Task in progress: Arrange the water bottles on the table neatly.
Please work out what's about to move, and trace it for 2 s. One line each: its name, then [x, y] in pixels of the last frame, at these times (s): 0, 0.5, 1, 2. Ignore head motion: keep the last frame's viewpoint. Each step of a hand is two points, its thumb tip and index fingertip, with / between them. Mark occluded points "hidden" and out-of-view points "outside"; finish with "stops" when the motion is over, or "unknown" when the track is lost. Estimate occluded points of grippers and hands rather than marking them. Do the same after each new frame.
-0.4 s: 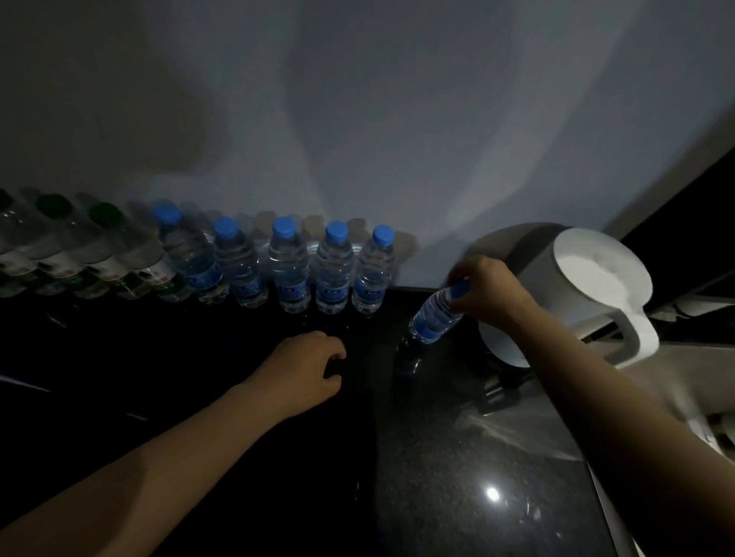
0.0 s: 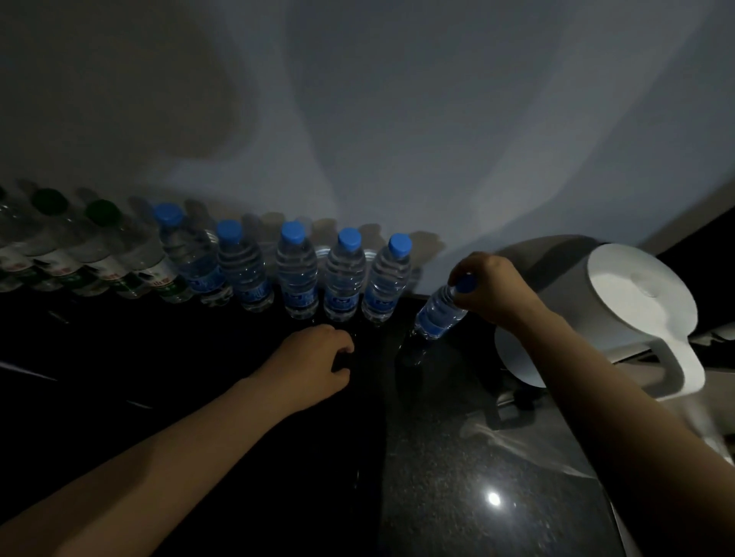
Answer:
small blue-capped water bottle: [442, 310] [428, 305] [431, 301] [420, 294]
left hand: [354, 368]/[360, 345] [350, 359]/[354, 338] [350, 359]/[354, 339] [328, 363]/[333, 338]
right hand: [457, 294]/[451, 281] [443, 289]/[431, 278] [444, 282]/[433, 267] [437, 309]/[435, 274]

